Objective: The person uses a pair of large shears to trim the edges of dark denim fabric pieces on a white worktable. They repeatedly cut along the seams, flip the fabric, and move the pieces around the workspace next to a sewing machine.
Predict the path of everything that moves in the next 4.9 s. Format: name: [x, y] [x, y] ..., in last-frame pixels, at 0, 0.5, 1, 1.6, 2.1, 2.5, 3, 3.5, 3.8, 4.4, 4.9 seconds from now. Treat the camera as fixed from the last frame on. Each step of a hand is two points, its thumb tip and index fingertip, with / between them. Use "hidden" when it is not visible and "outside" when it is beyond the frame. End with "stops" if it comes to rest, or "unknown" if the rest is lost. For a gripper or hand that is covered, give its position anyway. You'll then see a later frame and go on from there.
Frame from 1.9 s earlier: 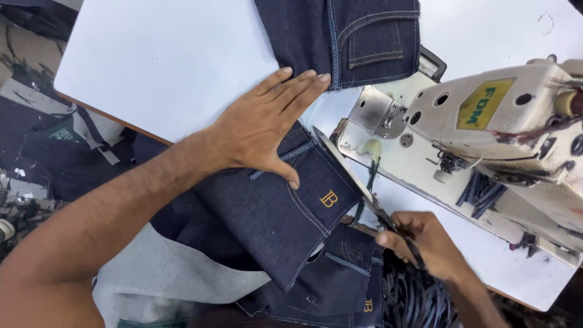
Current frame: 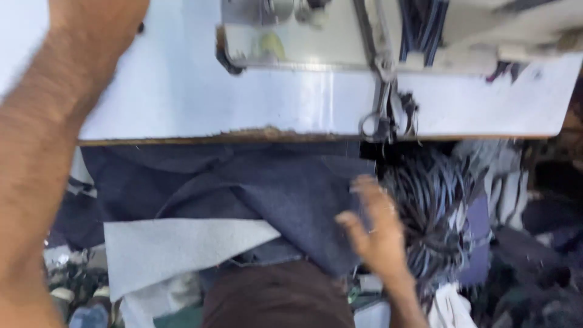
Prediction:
large metal shears: [383, 68] [383, 68] [383, 68] [383, 68] [383, 68] [383, 68] [383, 68] [383, 68] [383, 68] [376, 157] [278, 204]
denim panel with gold logo and blue loop: [282, 200] [267, 211] [239, 223] stops
denim panel with coin pocket: hidden outside outside outside outside [97, 180] [190, 217] [207, 173] [197, 154] [158, 120] [148, 116]
right hand: [339, 221]/[357, 189] [298, 214]/[303, 184] [244, 200]/[242, 171] [258, 181]/[257, 153] [209, 201]/[211, 147] [262, 230]/[260, 208] [306, 209]/[326, 175] [310, 138]/[318, 150] [356, 131]/[370, 118] [394, 194]/[397, 208] [349, 220]/[345, 248]

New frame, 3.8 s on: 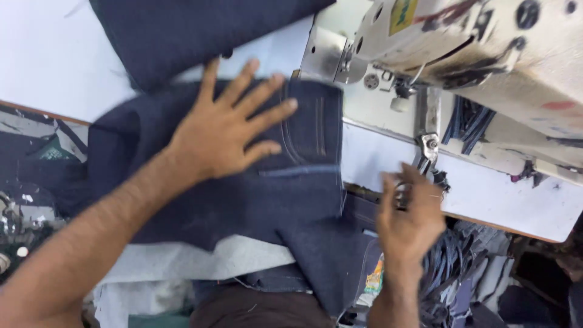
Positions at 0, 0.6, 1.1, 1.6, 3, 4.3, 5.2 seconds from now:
large metal shears: [430, 145] [408, 209] [312, 238] [359, 258] [331, 211] [332, 193] [340, 206]
denim panel with coin pocket: [228, 173] [194, 123] [184, 115] [197, 140] [219, 144] [212, 139] [216, 128]
left hand: [277, 152]/[292, 108] [291, 111]/[307, 77] [294, 105]/[307, 75] [284, 194]/[307, 149] [289, 208]/[314, 188] [328, 159]/[336, 112] [265, 102]/[312, 83]
right hand: [381, 176]/[397, 167] [398, 243]/[398, 258] [353, 263]/[341, 289] [360, 301]/[353, 309] [309, 241]/[308, 253] [312, 225]/[309, 240] [336, 246]/[327, 254]

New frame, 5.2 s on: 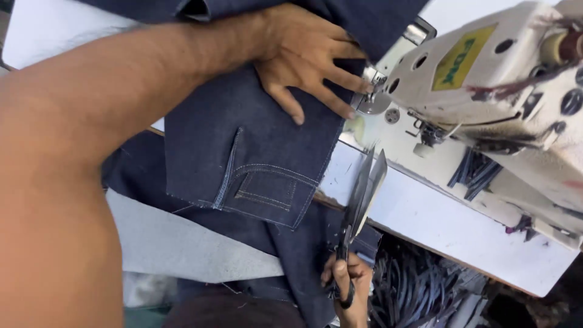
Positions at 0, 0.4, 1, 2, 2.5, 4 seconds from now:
large metal shears: [350, 228] [349, 229] [333, 265] [331, 232] [328, 229] [343, 154]
denim panel with coin pocket: [246, 137] [233, 133] [229, 146] [228, 137] [226, 138] [241, 141]
left hand: [298, 119]/[347, 108] [309, 233]/[331, 196] [319, 219]/[329, 209] [307, 244]/[319, 232] [307, 244]/[318, 232] [281, 114]/[325, 24]
right hand: [339, 266]/[327, 272] [336, 260]/[327, 269] [334, 309]/[316, 306] [329, 273]/[317, 272] [317, 263]/[320, 275] [347, 193]/[350, 217]

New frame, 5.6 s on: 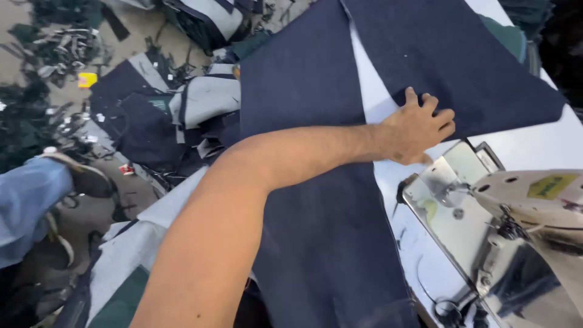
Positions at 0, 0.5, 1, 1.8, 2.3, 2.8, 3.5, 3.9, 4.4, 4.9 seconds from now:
large metal shears: [478, 284] [478, 284] [478, 284] [478, 284] [478, 284] [478, 284] [478, 284] outside outside [386, 306]
denim panel with coin pocket: [319, 214] [317, 282] outside stops
denim panel with gold logo and brown loop: [455, 68] [383, 76] [192, 111] [331, 203] [336, 184] [339, 185] [352, 211] stops
left hand: [430, 168]/[448, 127] [447, 113]/[454, 108] [98, 205]/[110, 196] [362, 225]/[387, 210] [397, 209]/[422, 192] [408, 193]/[429, 175] [385, 267]/[412, 236] [381, 268]/[401, 232] [386, 257]/[406, 226] [385, 262]/[403, 224]

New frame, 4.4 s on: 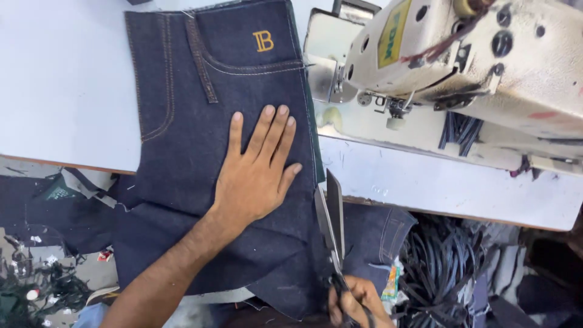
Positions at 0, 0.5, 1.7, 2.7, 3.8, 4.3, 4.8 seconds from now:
large metal shears: [335, 258] [322, 220] [317, 223] [318, 221] [315, 181] [310, 162] [317, 162]
denim panel with gold logo and brown loop: [223, 159] [224, 160] [222, 162] [224, 158] [219, 152] [220, 150] [229, 141]
left hand: [298, 167]/[290, 121] [301, 171]/[286, 121] [299, 170]/[285, 122] [299, 185]/[281, 133] [300, 186]/[280, 133] [300, 181]/[279, 131] [290, 83]/[285, 42]
right hand: [348, 297]/[335, 302] [320, 264]/[314, 265] [316, 260]/[314, 266] [309, 257]/[314, 262] [311, 225]/[312, 241] [301, 197]/[302, 217] [299, 189]/[306, 213]

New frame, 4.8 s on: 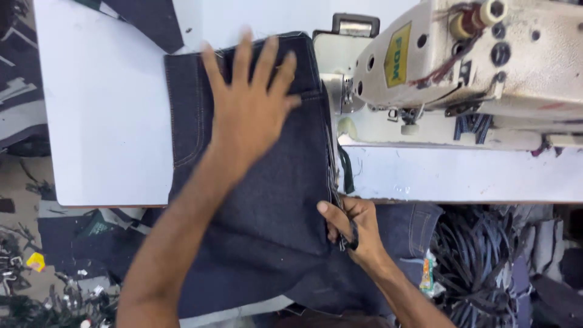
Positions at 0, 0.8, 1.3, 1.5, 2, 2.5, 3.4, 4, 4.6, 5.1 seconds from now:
large metal shears: [335, 182] [350, 232] [344, 200] [344, 200] [370, 216] [386, 216] [372, 244] [374, 240] [364, 226] [346, 208]
denim panel with gold logo and brown loop: [251, 173] [259, 207] [259, 212] [259, 211] [214, 192] [212, 226] [213, 225] [213, 222] [208, 221] [208, 220]
left hand: [299, 111]/[289, 74] [311, 172]/[300, 122] [311, 173]/[299, 123] [311, 173]/[300, 123] [231, 141]/[210, 93] [299, 219]/[311, 191] [325, 224]/[327, 218] [326, 227]/[328, 218] [327, 229]/[328, 221] [322, 230]/[321, 221]
right hand: [322, 207]/[332, 228] [347, 266]/[356, 279] [333, 229]/[346, 244] [333, 229]/[345, 243] [367, 242]/[375, 261] [384, 249]/[393, 264] [379, 284]/[389, 279] [378, 273]/[395, 280] [370, 258]/[384, 267] [348, 245]/[366, 254]

